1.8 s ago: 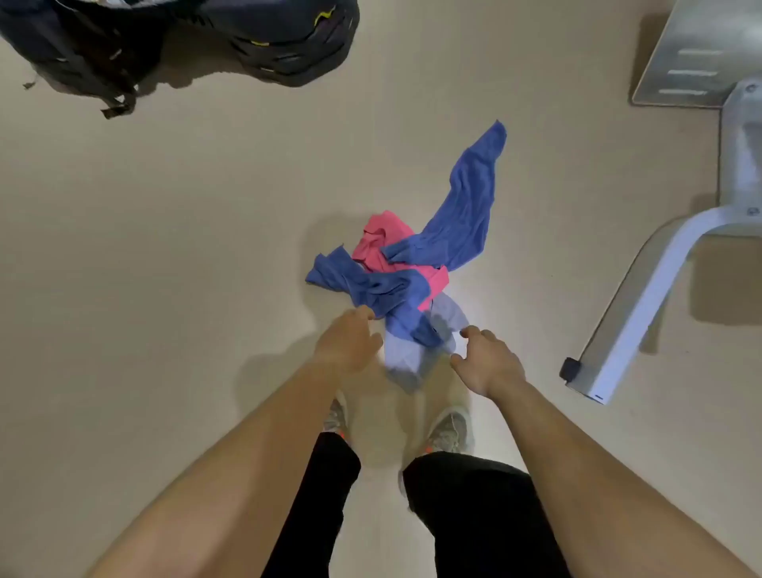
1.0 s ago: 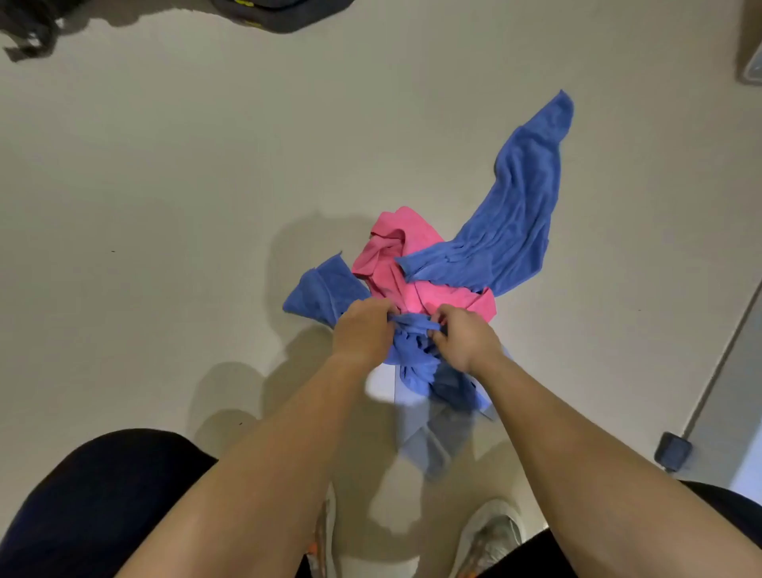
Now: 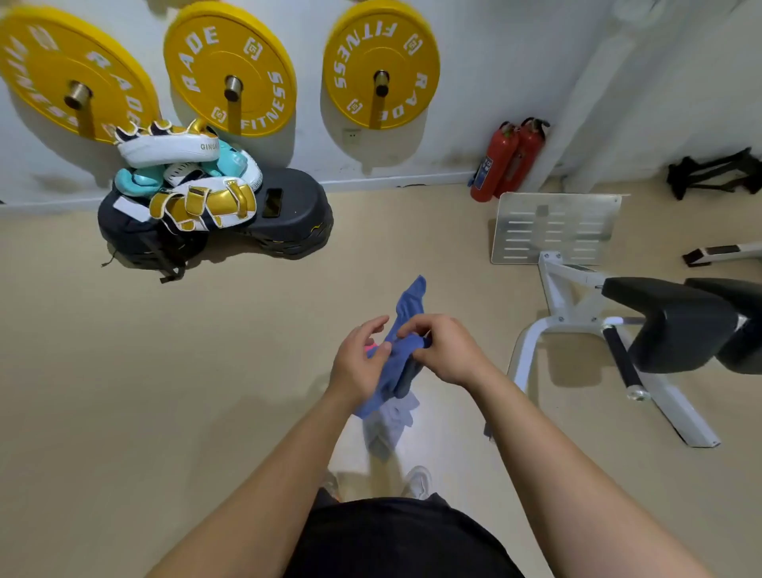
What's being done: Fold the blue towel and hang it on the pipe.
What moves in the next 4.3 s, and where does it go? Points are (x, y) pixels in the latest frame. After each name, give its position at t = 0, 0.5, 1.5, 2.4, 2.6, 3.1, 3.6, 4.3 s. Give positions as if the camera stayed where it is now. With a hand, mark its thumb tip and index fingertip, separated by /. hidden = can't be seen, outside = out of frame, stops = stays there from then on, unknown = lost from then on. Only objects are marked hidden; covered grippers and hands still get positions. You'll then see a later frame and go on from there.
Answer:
blue towel: (394, 369) (411, 368) (398, 370) (383, 337) (380, 368) (388, 362) (364, 355) (392, 381)
left hand: (386, 344)/(389, 324) (404, 335)/(406, 332) (377, 329)/(388, 329) (343, 316)/(349, 310) (381, 321)/(394, 299) (359, 319)/(364, 323) (292, 298)/(299, 302) (351, 348)/(360, 324)
right hand: (423, 352)/(399, 342) (424, 328)/(414, 322) (379, 339)/(371, 326) (417, 309)/(404, 284) (392, 319)/(380, 294) (396, 329)/(397, 317) (442, 355)/(449, 363) (406, 348)/(385, 346)

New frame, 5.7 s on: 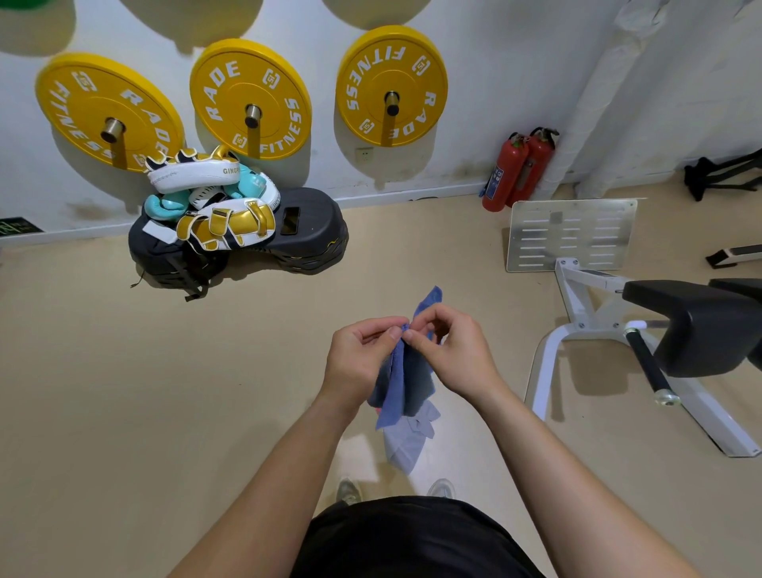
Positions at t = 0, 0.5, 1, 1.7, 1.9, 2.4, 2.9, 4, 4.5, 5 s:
blue towel: (401, 379) (397, 371) (386, 365) (383, 348) (376, 346) (371, 345) (378, 335) (398, 371) (388, 352) (393, 359)
left hand: (397, 332)/(406, 322) (381, 322)/(394, 318) (360, 308)/(372, 304) (328, 287)/(337, 280) (313, 282)/(322, 273) (281, 278)/(288, 271) (284, 275)/(291, 270) (390, 333)/(391, 333) (379, 346)/(389, 332) (349, 376)/(350, 358)
right hand: (404, 331)/(412, 333) (409, 346)/(398, 346) (395, 351)/(408, 346) (453, 364)/(450, 359) (464, 370)/(463, 362) (470, 362)/(450, 375) (459, 359)/(476, 360) (411, 339)/(402, 340) (387, 350)/(388, 335) (410, 328)/(404, 328)

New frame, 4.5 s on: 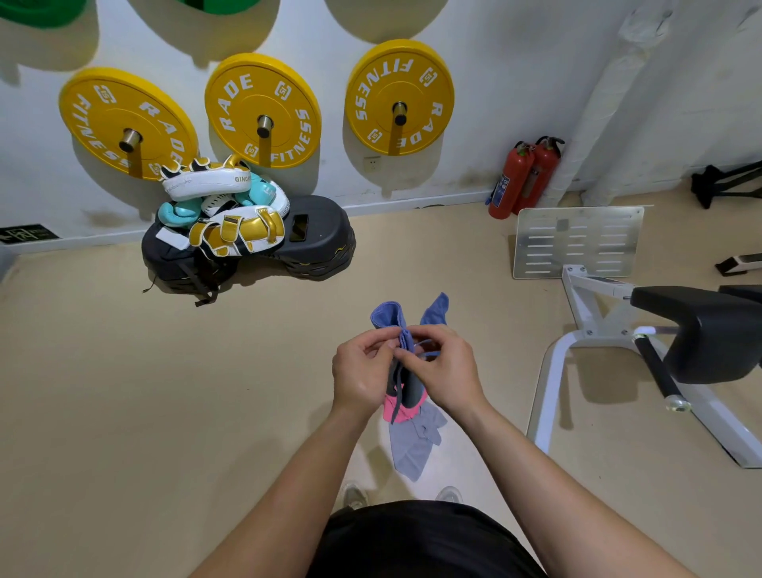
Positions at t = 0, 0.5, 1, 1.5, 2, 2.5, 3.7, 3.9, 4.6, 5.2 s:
blue towel: (399, 352) (403, 359) (386, 345) (385, 333) (425, 310) (411, 274) (399, 348) (398, 348) (395, 327) (386, 335)
left hand: (390, 346)/(400, 332) (360, 376)/(361, 358) (368, 324)/(355, 308) (396, 307)/(382, 266) (408, 346)/(399, 336) (321, 311)/(320, 311) (389, 310)/(395, 317) (389, 309)/(395, 318) (363, 308)/(370, 314) (347, 293)/(347, 306)
right hand: (398, 349)/(399, 335) (420, 328)/(414, 328) (441, 308)/(438, 313) (398, 314)/(407, 294) (392, 250)/(407, 236) (494, 223)/(514, 229) (405, 323)/(411, 316) (407, 325)/(410, 316) (415, 354)/(424, 297) (408, 303)/(414, 302)

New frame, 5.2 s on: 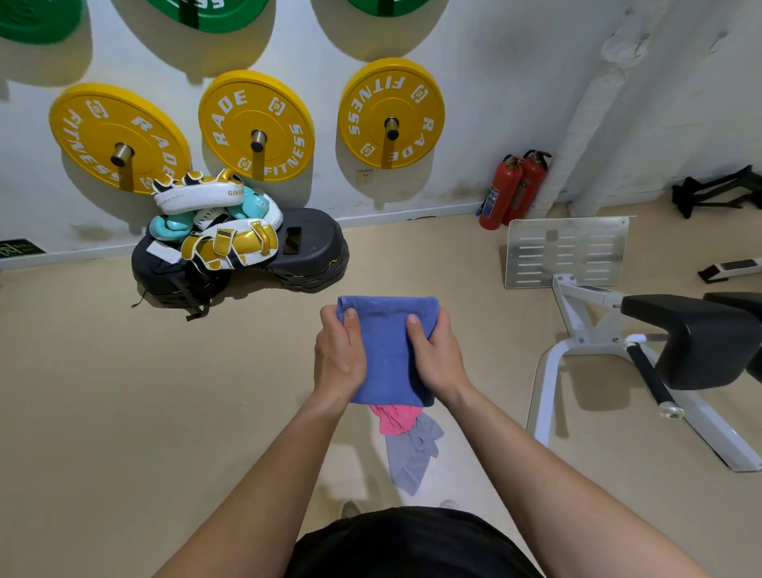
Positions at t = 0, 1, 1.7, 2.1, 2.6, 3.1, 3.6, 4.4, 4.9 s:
blue towel: (388, 349) (492, 238) (654, 66) (664, 16) (652, 25) (637, 54) (642, 47) (647, 45) (642, 52)
left hand: (348, 308)/(348, 321) (469, 216)/(463, 219) (630, 49)/(625, 60) outside/(644, 5) (636, 20)/(630, 25) (620, 49)/(615, 58) (620, 51)/(617, 52) (640, 58)/(636, 48) (627, 67)/(634, 48)
right hand: (410, 317)/(415, 316) (513, 233)/(518, 221) (670, 70)/(671, 67) (687, 8)/(686, 10) (666, 25)/(672, 25) (645, 62)/(649, 62) (649, 37)/(650, 44) (651, 41)/(652, 40) (638, 69)/(643, 51)

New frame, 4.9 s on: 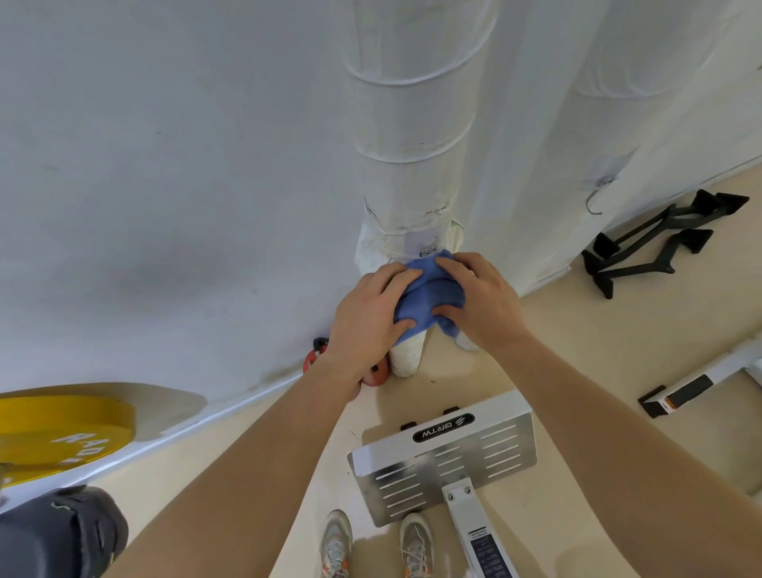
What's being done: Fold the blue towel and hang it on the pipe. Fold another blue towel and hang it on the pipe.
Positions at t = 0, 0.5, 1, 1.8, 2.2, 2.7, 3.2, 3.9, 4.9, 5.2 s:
left hand: (409, 319)/(413, 270) (407, 305)/(409, 270) (412, 304)/(411, 275) (369, 324)/(353, 278) (204, 504)/(179, 454) outside outside outside outside outside
right hand: (439, 308)/(440, 262) (437, 319)/(445, 261) (444, 297)/(441, 262) (446, 319)/(441, 273) (276, 463)/(279, 427) outside outside outside outside outside

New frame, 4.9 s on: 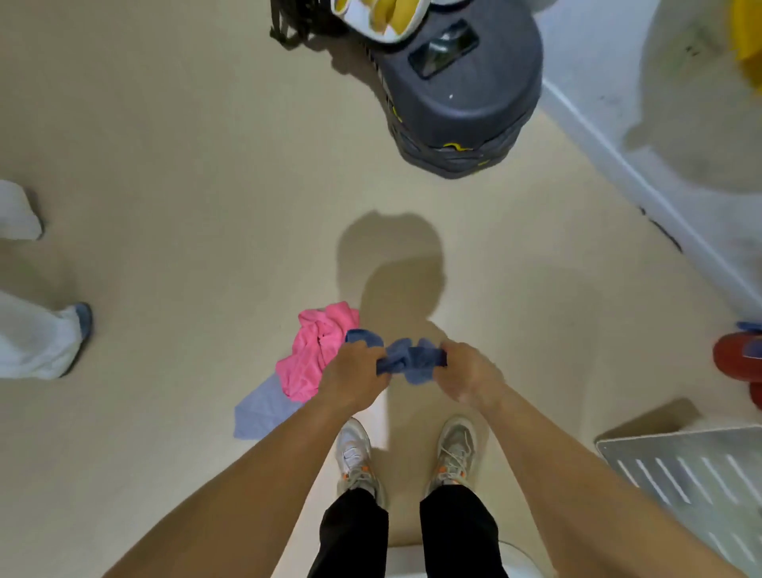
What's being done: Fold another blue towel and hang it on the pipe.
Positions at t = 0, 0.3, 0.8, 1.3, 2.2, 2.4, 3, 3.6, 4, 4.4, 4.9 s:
blue towel: (408, 359) (452, 305) (588, 395) outside outside outside outside outside outside outside outside
left hand: (385, 367)/(375, 372) (432, 406)/(409, 435) unknown
right hand: (438, 365)/(440, 370) (615, 445)/(622, 452) unknown

